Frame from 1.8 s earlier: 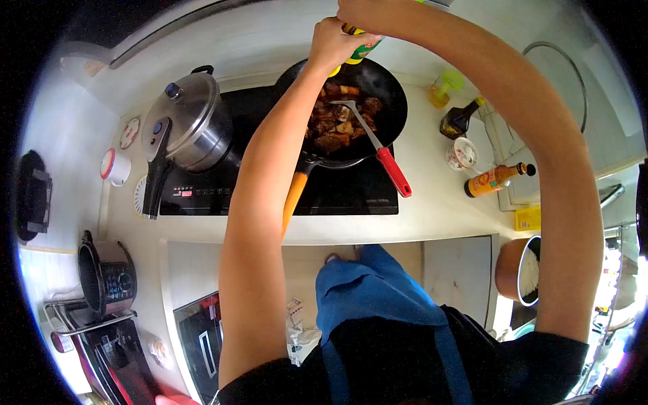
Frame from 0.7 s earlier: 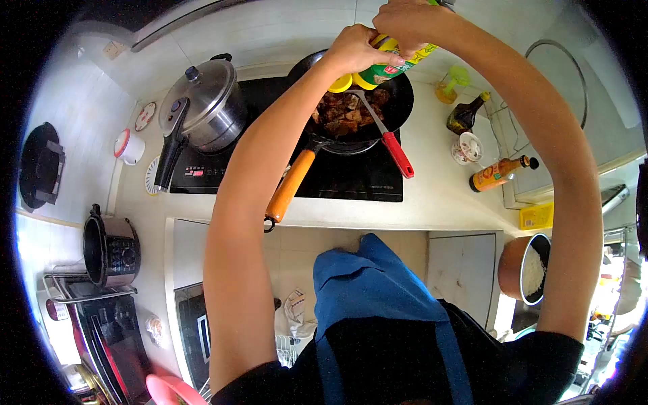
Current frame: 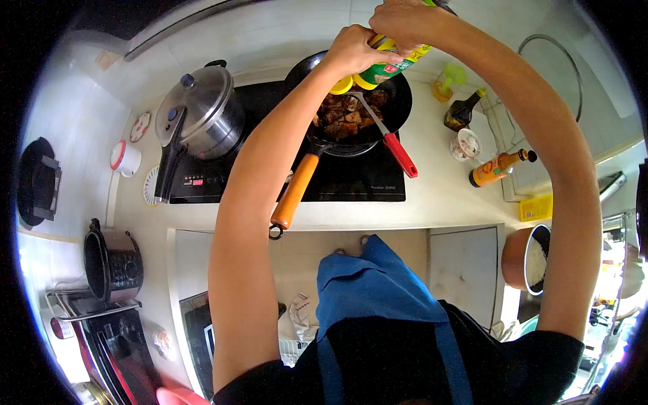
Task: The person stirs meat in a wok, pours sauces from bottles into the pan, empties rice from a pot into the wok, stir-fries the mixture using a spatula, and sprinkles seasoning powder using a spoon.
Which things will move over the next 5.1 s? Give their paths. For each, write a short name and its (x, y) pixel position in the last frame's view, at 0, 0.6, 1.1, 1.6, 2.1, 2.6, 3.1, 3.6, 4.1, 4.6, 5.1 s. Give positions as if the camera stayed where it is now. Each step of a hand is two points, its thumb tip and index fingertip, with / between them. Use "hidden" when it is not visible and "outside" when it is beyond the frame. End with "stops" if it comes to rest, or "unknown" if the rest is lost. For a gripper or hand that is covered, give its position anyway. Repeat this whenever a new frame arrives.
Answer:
green and yellow sauce bottle: (395, 57) (422, 72) (430, 257) (322, 366) (177, 381) (139, 335) (138, 326) stops
metal spatula with red handle: (388, 135) (388, 135) (388, 135) (388, 135) (388, 135) (384, 132) (405, 72) (370, 131) (386, 112) (387, 89) (376, 115)
black wok with wooden handle: (352, 105) (352, 105) (352, 105) (352, 105) (352, 105) (352, 105) (352, 105) (328, 105) (323, 103) stops
left hand: (400, 63)/(381, 47) (411, 62)/(398, 17) (401, 87)/(448, 131) (316, 369)/(277, 356) (177, 363)/(162, 360) (134, 323)/(129, 338) (141, 325)/(138, 340) (277, 216)/(285, 210) (281, 218)/(282, 214) (291, 217)/(282, 199) (289, 217)/(283, 200)
right hand: (407, 48)/(406, 38) (428, 74)/(427, 47) (444, 260)/(416, 236) (335, 335)/(312, 313) (224, 355)/(208, 339) (410, 163)/(413, 149) (428, 75)/(429, 68) (386, 139)/(408, 139) (399, 113)/(410, 136) (398, 74)/(414, 64) (386, 127)/(402, 125)

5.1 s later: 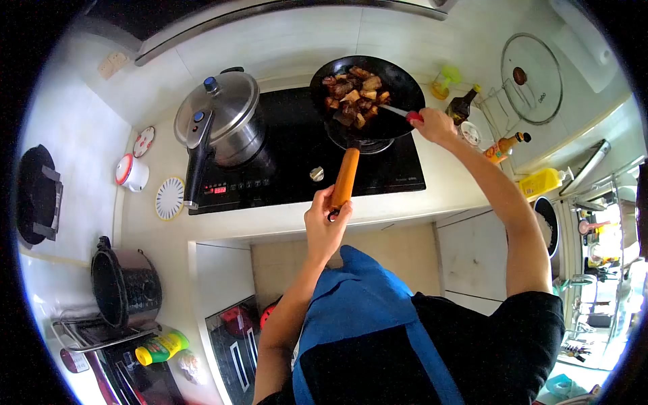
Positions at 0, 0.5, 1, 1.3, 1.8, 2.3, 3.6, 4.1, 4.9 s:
metal spatula with red handle: (401, 112) (423, 86) (398, 115) (409, 92) (427, 105) (411, 112) (406, 145) stops
left hand: (349, 202)/(339, 188) (349, 203)/(337, 188) (349, 204)/(337, 189) (349, 203)/(336, 188) (347, 202)/(336, 187) (348, 203)/(337, 190) (433, 247)/(435, 233) (493, 281)/(494, 274) (523, 247)/(518, 245)
right hand: (411, 121)/(423, 120) (435, 74)/(439, 69) (408, 123)/(418, 123) (431, 103)/(435, 103) (440, 99)/(456, 98) (421, 123)/(431, 123) (482, 194)/(481, 169) (538, 283)/(534, 276) (528, 321)/(528, 321)

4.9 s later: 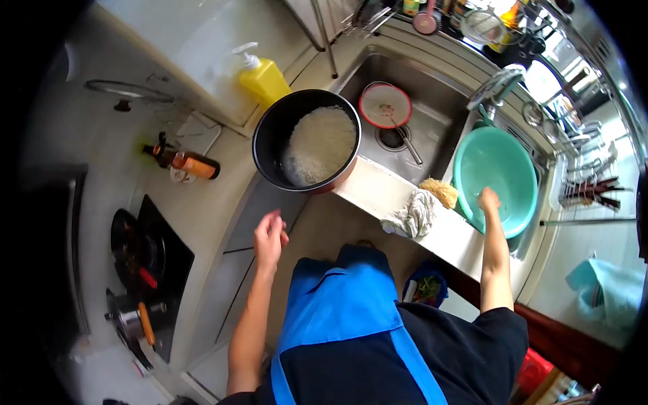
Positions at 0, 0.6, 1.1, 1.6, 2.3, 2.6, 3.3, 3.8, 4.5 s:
copper-colored rice cooker inner pot: (307, 141) (306, 142) (309, 127) (274, 197) (112, 319) (93, 308) (89, 282) (91, 291) (91, 293)
left hand: (279, 216)/(281, 212) (290, 169)/(300, 180) (290, 174)/(293, 177) (221, 225)/(226, 219) (95, 339)/(91, 330) (75, 322)/(75, 319) (80, 301)/(80, 301) (86, 310)/(85, 310) (84, 307)/(82, 307)
right hand: (484, 197)/(486, 194) (514, 201)/(514, 198) (487, 163)/(482, 143) (303, 151)/(300, 150) (101, 293)/(100, 290) (91, 301)/(90, 295) (111, 298)/(106, 285) (114, 287)/(111, 289) (111, 275)/(107, 282)

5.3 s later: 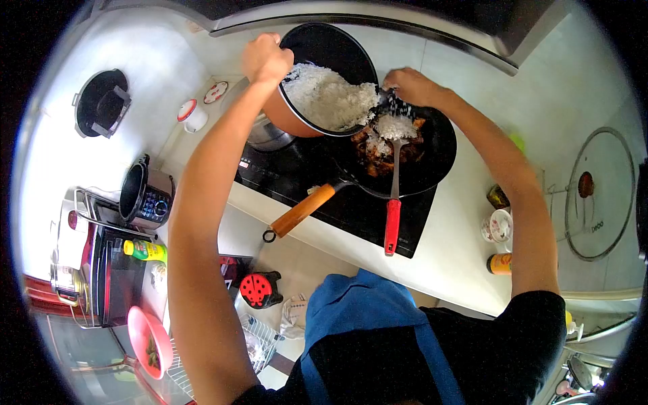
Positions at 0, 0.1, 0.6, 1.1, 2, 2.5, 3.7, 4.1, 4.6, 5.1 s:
copper-colored rice cooker inner pot: (322, 80) (320, 81) (331, 82) (338, 80) (331, 82) (332, 83) (339, 84) (333, 84) (334, 84) (340, 81)
left hand: (280, 52)/(280, 47) (278, 55)/(278, 48) (285, 52)/(284, 44) (301, 52)/(299, 43) (295, 48)/(295, 42) (284, 54)/(284, 50) (302, 49)/(303, 44) (299, 50)/(299, 47) (287, 53)/(279, 55) (296, 50)/(289, 51)
right hand: (397, 90)/(384, 87) (372, 79)/(358, 76) (329, 124)/(333, 117) (361, 119)/(347, 107) (407, 117)/(399, 111) (334, 90)/(339, 86) (370, 121)/(358, 110) (390, 106)/(382, 101) (325, 69)/(328, 63) (329, 91)/(332, 86)

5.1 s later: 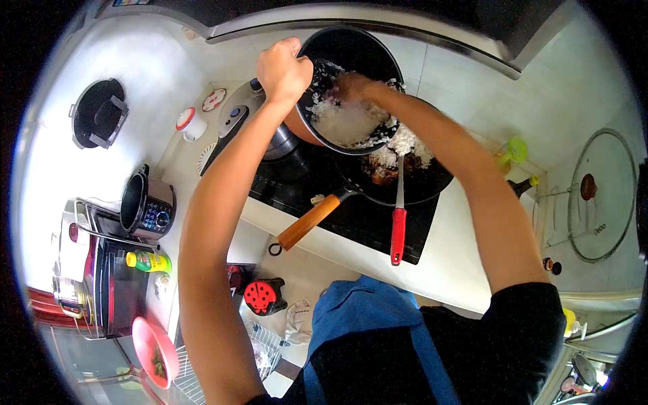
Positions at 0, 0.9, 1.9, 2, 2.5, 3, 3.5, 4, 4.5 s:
copper-colored rice cooker inner pot: (346, 90) (350, 96) (342, 99) (340, 98) (339, 94) (341, 101) (341, 101) (332, 103) (332, 106)
left hand: (300, 58)/(293, 60) (311, 58)/(314, 46) (314, 54)/(314, 45) (312, 52)/(312, 42) (303, 53)/(308, 40) (301, 58)/(302, 44) (308, 55)/(308, 44) (283, 65)/(284, 62) (285, 72)/(289, 66)
right hand: (333, 99)/(335, 94) (370, 133)/(353, 126) (363, 99)/(353, 90) (341, 108)/(343, 94) (351, 133)/(346, 120) (369, 130)/(365, 121) (396, 121)/(395, 117) (431, 139)/(413, 129) (380, 119)/(370, 115)

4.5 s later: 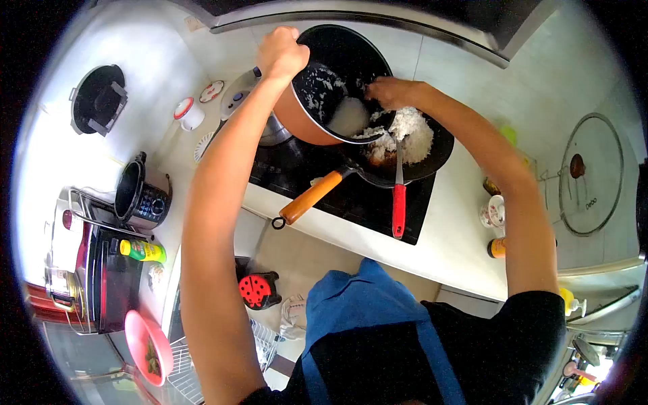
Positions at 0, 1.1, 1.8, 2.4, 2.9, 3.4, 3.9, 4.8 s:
copper-colored rice cooker inner pot: (335, 85) (342, 78) (436, 174) outside outside outside outside outside
left hand: (293, 53)/(296, 48) (288, 45)/(287, 42) (394, 83)/(381, 79) (476, 395)/(472, 394) outside outside outside (535, 404)/outside
right hand: (378, 101)/(369, 97) (346, 59)/(344, 65) (426, 209)/(442, 196) (471, 381)/(475, 376) outside outside (498, 404)/(497, 402) outside

